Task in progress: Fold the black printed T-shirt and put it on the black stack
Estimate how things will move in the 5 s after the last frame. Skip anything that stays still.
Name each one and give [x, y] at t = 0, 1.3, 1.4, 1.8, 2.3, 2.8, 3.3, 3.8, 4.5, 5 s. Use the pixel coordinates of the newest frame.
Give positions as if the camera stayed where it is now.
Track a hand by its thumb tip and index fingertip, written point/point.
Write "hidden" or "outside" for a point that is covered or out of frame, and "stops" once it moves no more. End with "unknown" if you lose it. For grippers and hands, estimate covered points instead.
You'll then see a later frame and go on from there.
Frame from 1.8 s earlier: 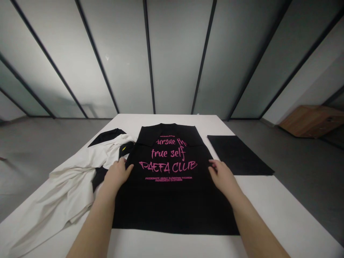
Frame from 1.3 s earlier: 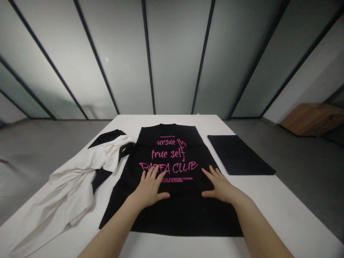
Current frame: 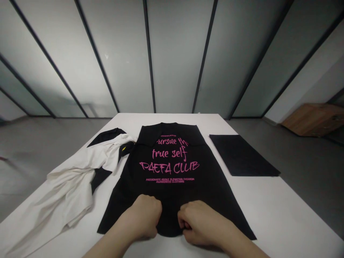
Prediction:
black T-shirt with pink print: [170, 171] [170, 171] [170, 171] [169, 171] [167, 171] [163, 171] [160, 172] stops
left hand: [152, 229]/[154, 229] [145, 170]/[139, 162] [144, 169]/[137, 161] [179, 164]/[178, 163] [217, 156]/[211, 150] [186, 143]/[185, 141] [173, 148]/[173, 142] [170, 150]/[172, 146] stops
right hand: [189, 234]/[183, 232] [215, 172]/[217, 164] [216, 173]/[219, 166] [214, 177]/[216, 175] [206, 181]/[199, 170] [192, 192]/[186, 174] [183, 213]/[174, 197] [185, 239]/[174, 223] [178, 255]/[169, 235] [174, 216]/[169, 185]

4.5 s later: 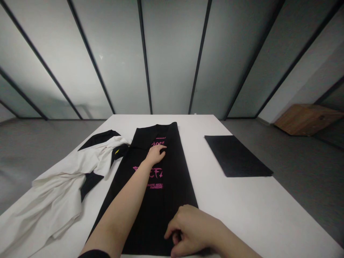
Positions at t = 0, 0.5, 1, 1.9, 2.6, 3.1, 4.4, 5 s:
black T-shirt with pink print: [154, 174] [154, 174] [154, 174] [154, 174] [154, 174] [154, 175] [155, 187] [155, 187]
left hand: [164, 152]/[167, 148] [165, 153]/[166, 148] [166, 153]/[166, 148] [165, 151]/[166, 148] [162, 153]/[165, 152] [174, 170]/[175, 163] [180, 197]/[175, 192] [185, 174]/[181, 162]
right hand: outside/[163, 243] [168, 222]/[164, 189] outside/[147, 222] [164, 217]/[160, 192] [161, 198]/[163, 177] [188, 184]/[186, 174] outside [192, 173]/[189, 174]

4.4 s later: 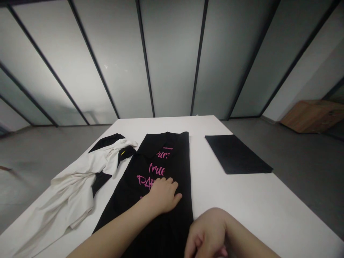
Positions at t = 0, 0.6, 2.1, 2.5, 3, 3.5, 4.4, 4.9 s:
left hand: [182, 192]/[177, 188] [186, 172]/[183, 161] [185, 182]/[184, 178] [185, 182]/[184, 177] [185, 182]/[184, 177] [185, 182]/[184, 176] [189, 183]/[186, 176] [190, 183]/[186, 176]
right hand: outside [192, 170]/[190, 171] [178, 143]/[176, 138] [177, 139]/[174, 139] [177, 138]/[178, 136] [175, 139]/[177, 133] [176, 137]/[175, 135] [174, 140]/[177, 136]

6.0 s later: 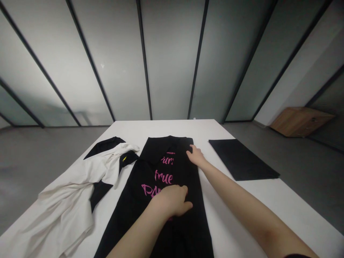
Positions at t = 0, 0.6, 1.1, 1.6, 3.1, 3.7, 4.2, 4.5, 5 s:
black T-shirt with pink print: [162, 189] [167, 183] [170, 179] [170, 180] [174, 182] stops
left hand: [192, 205]/[187, 198] [202, 214]/[196, 203] [206, 226]/[199, 207] [164, 177]/[162, 176] [148, 173]/[146, 172] [148, 168]/[149, 167] [149, 173]/[149, 171] [149, 172]/[149, 170] [144, 166]/[146, 163]
right hand: [186, 151]/[188, 145] [186, 138]/[186, 136] [182, 145]/[183, 139] [176, 224]/[170, 199] [219, 252]/[206, 220] [185, 254]/[176, 250] outside/[150, 251] outside outside

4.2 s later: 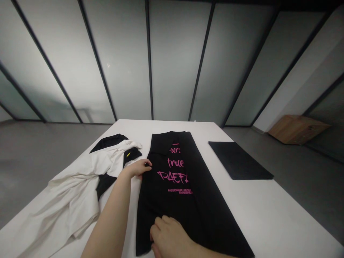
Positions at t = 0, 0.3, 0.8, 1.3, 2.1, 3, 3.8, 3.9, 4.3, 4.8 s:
black T-shirt with pink print: [177, 178] [177, 180] [177, 179] [177, 179] [179, 179] [186, 179] [191, 179] [191, 179] [189, 179] [192, 178]
left hand: [151, 169]/[151, 167] [152, 168]/[152, 166] [147, 162]/[149, 160] [147, 156]/[147, 153] [151, 157]/[152, 155] [159, 149]/[159, 145] [184, 153]/[182, 149] [184, 153]/[182, 149] [177, 152]/[176, 150] unknown
right hand: [150, 253]/[152, 239] outside outside outside [170, 247]/[166, 248] [197, 248]/[182, 234] [203, 227]/[194, 219] [204, 232]/[196, 224] [203, 232]/[196, 225] [200, 236]/[196, 232]

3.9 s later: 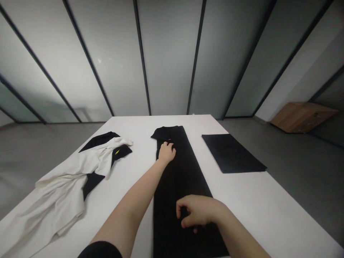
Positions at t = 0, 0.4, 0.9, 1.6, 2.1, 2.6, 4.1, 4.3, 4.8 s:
black T-shirt with pink print: [178, 175] [177, 175] [177, 174] [177, 174] [177, 174] [177, 174] [174, 175] [171, 173] [145, 179]
right hand: [184, 228]/[178, 220] [183, 228]/[178, 221] [179, 233]/[176, 228] [177, 199]/[182, 205] [187, 184]/[186, 190] [186, 179]/[184, 176] [191, 198]/[183, 196] [178, 195]/[172, 188] outside/[135, 227]

